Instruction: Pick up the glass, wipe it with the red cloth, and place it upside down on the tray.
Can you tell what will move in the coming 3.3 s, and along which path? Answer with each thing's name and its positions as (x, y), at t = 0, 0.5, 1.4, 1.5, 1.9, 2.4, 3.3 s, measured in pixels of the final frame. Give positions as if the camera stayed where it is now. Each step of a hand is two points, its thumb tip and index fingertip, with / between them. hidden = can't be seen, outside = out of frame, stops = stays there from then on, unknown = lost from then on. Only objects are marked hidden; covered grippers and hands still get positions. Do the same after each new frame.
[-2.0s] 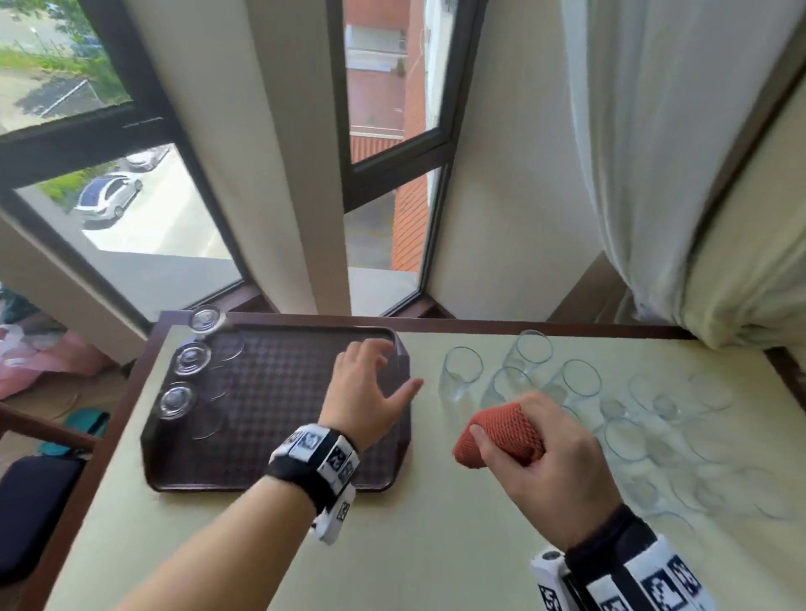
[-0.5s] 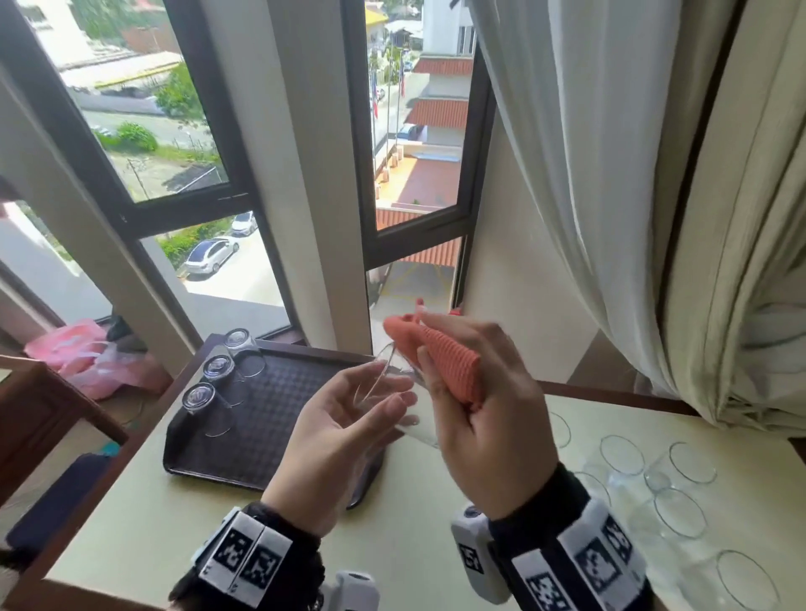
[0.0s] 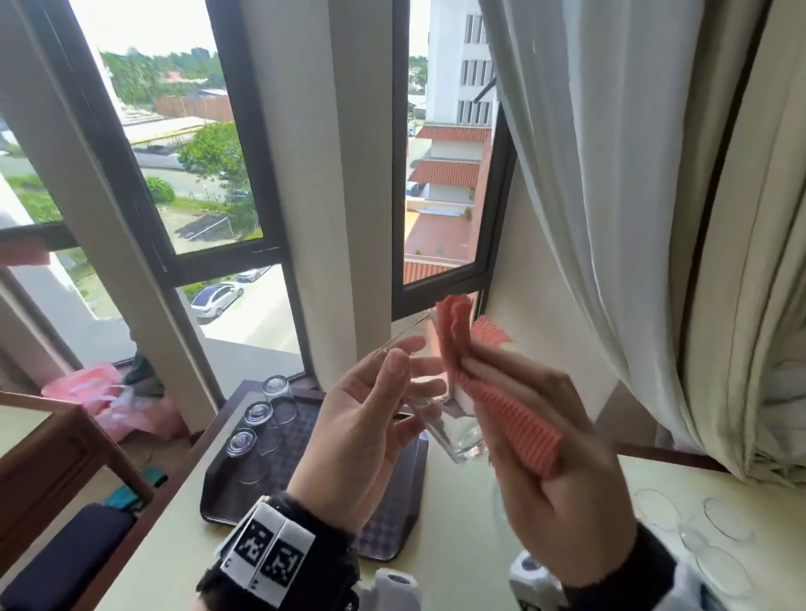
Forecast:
red cloth: (497, 397) (485, 412) (447, 340) (442, 375) (478, 321) (486, 334) (454, 385)
clear drinking glass: (438, 397) (409, 357) (411, 352) (410, 339) (427, 343) (427, 344) (420, 327)
left hand: (405, 357)/(422, 344) (377, 306)/(411, 303) (365, 293)/(445, 301) (353, 278)/(437, 306) (387, 272)/(447, 287) (374, 277)/(441, 287) (382, 258)/(457, 300)
right hand: (486, 414)/(475, 363) (473, 431)/(458, 378) (444, 371)/(438, 316) (444, 415)/(431, 359) (464, 345)/(463, 286) (472, 356)/(466, 306) (465, 416)/(451, 360)

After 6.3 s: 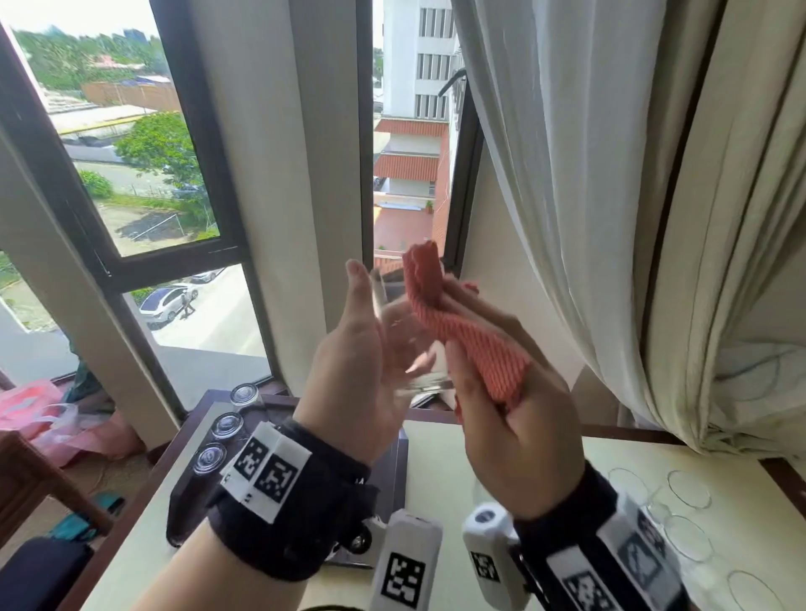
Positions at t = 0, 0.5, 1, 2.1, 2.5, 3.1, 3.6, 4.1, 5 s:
red cloth: (460, 325) (437, 359) (439, 370) (464, 361) (446, 334) (448, 350) (434, 361) (451, 329) (501, 309)
clear drinking glass: (409, 334) (400, 341) (389, 328) (415, 320) (423, 312) (413, 310) (413, 310) (428, 318) (446, 320)
left hand: (346, 264)/(445, 306) (363, 268)/(437, 304) (341, 252)/(415, 284) (382, 247)/(432, 289) (391, 250)/(452, 284) (371, 250)/(429, 286) (384, 256)/(438, 278) (402, 257)/(449, 279) (402, 267)/(449, 296)
right hand: (457, 347)/(449, 300) (442, 388)/(431, 342) (441, 391)/(431, 346) (464, 382)/(452, 340) (456, 365)/(448, 315) (456, 377)/(447, 328) (443, 390)/(440, 339) (456, 359)/(448, 306) (493, 321)/(485, 277)

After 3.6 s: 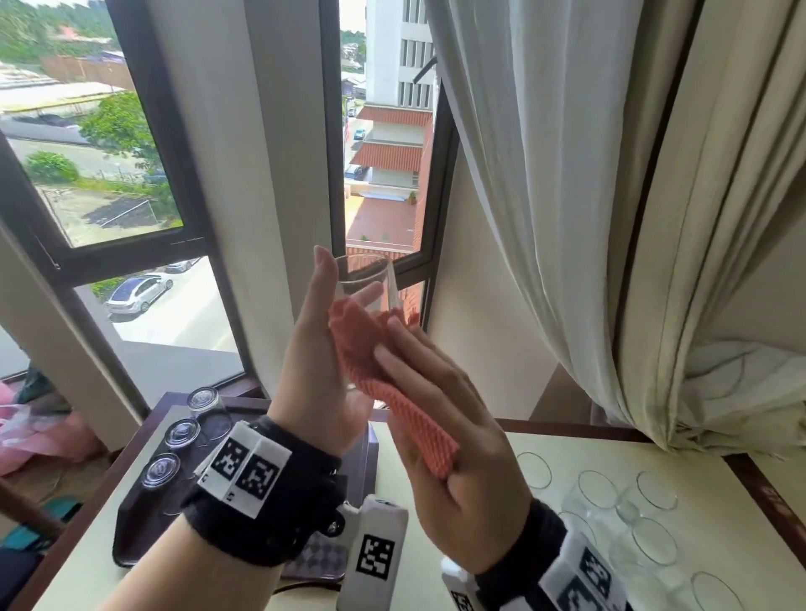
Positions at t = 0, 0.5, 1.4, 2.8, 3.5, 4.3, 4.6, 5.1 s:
red cloth: (388, 380) (405, 346) (462, 322) (408, 406) (451, 381) (440, 320) (438, 369) (440, 366)
clear drinking glass: (368, 321) (383, 330) (406, 330) (377, 348) (386, 347) (401, 345) (394, 342) (386, 344)
left hand: (331, 262)/(398, 284) (352, 263)/(409, 286) (354, 273)/(411, 302) (327, 286)/(398, 303) (339, 278)/(392, 303) (351, 277)/(424, 306) (339, 282)/(415, 311) (344, 271)/(410, 301)
right hand: (398, 412)/(394, 356) (411, 380)/(403, 320) (452, 337)/(446, 285) (415, 437)/(416, 373) (435, 403)/(431, 346) (435, 350)/(435, 294) (432, 399)/(433, 336) (432, 396)/(432, 333)

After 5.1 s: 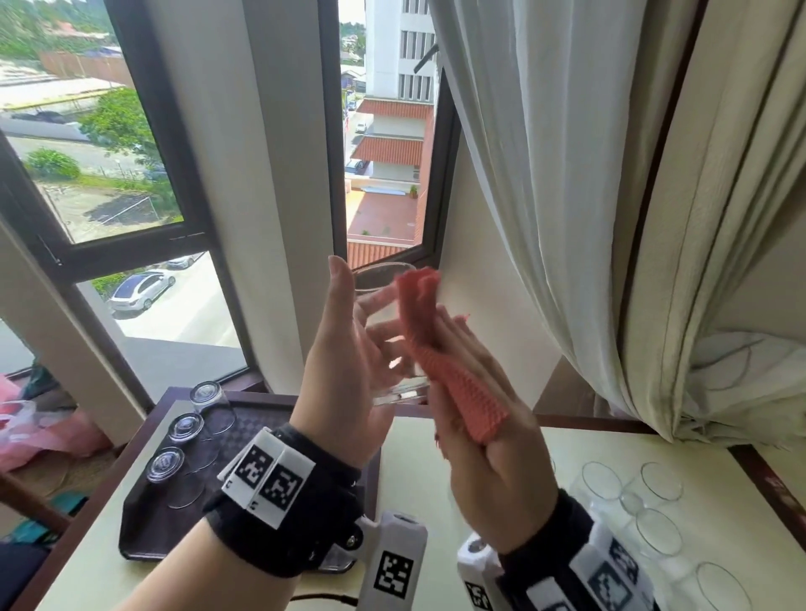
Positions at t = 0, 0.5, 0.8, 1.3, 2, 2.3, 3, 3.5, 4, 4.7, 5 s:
red cloth: (443, 355) (466, 381) (463, 367) (557, 395) (573, 428) (596, 382) (606, 437) (625, 413) (594, 436) (531, 392) (590, 481)
clear drinking glass: (388, 334) (387, 328) (420, 336) (494, 355) (534, 371) (524, 391) (546, 388) (543, 422) (526, 377) (543, 383) (532, 397)
left hand: (344, 260)/(412, 291) (312, 268)/(401, 290) (355, 276)/(449, 311) (515, 335)/(439, 283) (548, 357)/(478, 328) (545, 386)/(480, 348) (554, 379)/(496, 351) (576, 399)/(565, 422) (564, 376)/(558, 373) (579, 399)/(564, 397) (570, 411)/(547, 402)
right hand: (435, 386)/(435, 322) (448, 405)/(448, 340) (463, 401)/(457, 337) (577, 366)/(535, 356) (618, 391)/(534, 383) (596, 337)/(548, 349) (645, 394)/(589, 385) (622, 421)/(577, 370) (557, 488)/(526, 409) (527, 470)/(489, 432) (573, 529)/(501, 454)

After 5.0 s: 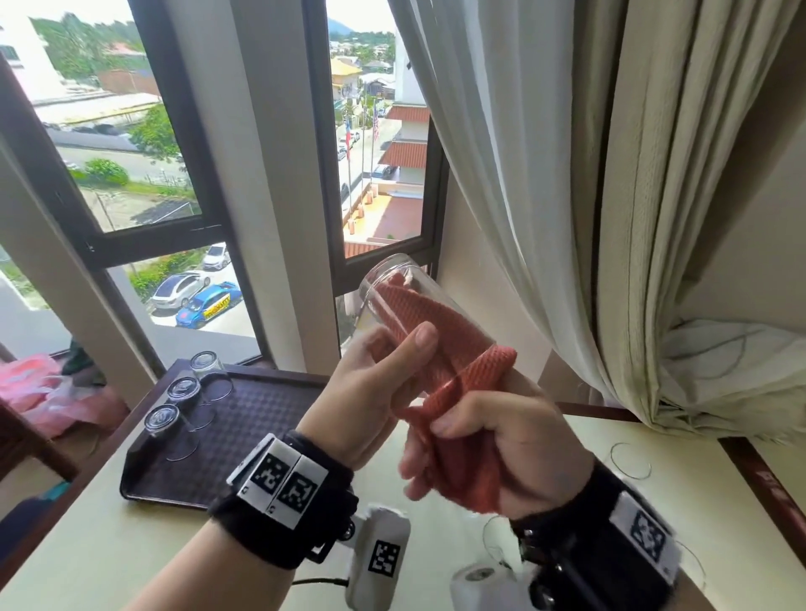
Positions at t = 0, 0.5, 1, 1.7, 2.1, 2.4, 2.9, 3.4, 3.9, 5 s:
red cloth: (456, 391) (455, 401) (450, 404) (438, 381) (451, 408) (427, 378) (405, 372) (340, 387) (289, 385) (262, 450)
clear drinking glass: (422, 325) (412, 333) (410, 347) (417, 358) (420, 360) (425, 369) (399, 369) (335, 362) (287, 371) (147, 460)
left hand: (437, 327)/(449, 338) (426, 340)/(433, 349) (422, 354)/(434, 353) (392, 314)/(424, 326) (405, 328)/(424, 316) (420, 337)/(421, 319) (408, 336)/(395, 338) (327, 325)/(338, 334) (258, 353)/(269, 337) (162, 463)/(136, 441)
right hand: (431, 424)/(386, 369) (428, 445)/(374, 367) (461, 346)/(395, 343) (397, 409)/(402, 392) (405, 450)/(388, 416) (428, 433)/(399, 394) (417, 433)/(389, 414) (331, 424)/(290, 420) (279, 373)/(256, 350) (253, 461)/(256, 454)

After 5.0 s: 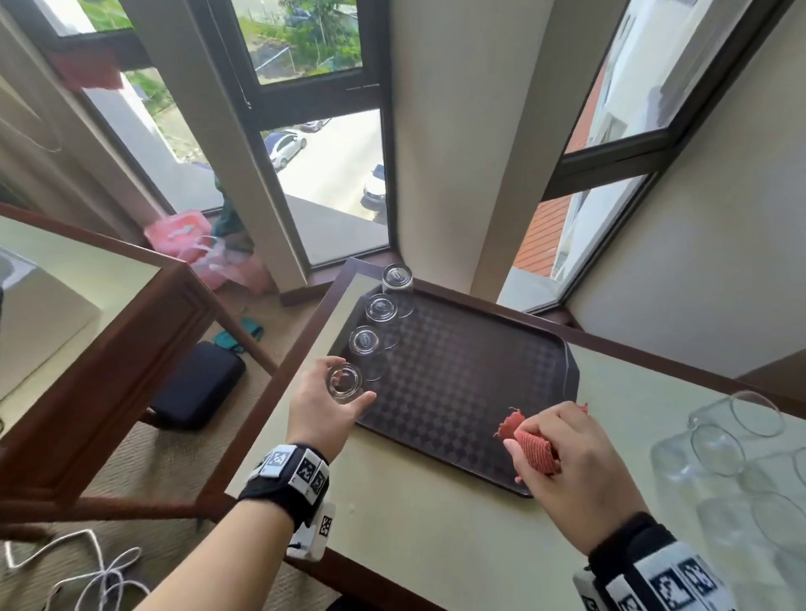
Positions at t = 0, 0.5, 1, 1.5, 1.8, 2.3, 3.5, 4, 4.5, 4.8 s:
red cloth: (529, 443) (555, 473) (765, 563) outside outside outside hidden hidden outside hidden
clear drinking glass: (695, 454) (695, 454) (695, 454) (699, 453) outside outside hidden outside outside outside
left hand: (372, 397)/(345, 366) (385, 395)/(334, 357) (641, 448)/(612, 428) (722, 480)/(707, 423) outside/(788, 431) unknown
right hand: (513, 451)/(524, 449) (535, 473)/(548, 477) (726, 547)/(746, 551) outside outside outside unknown

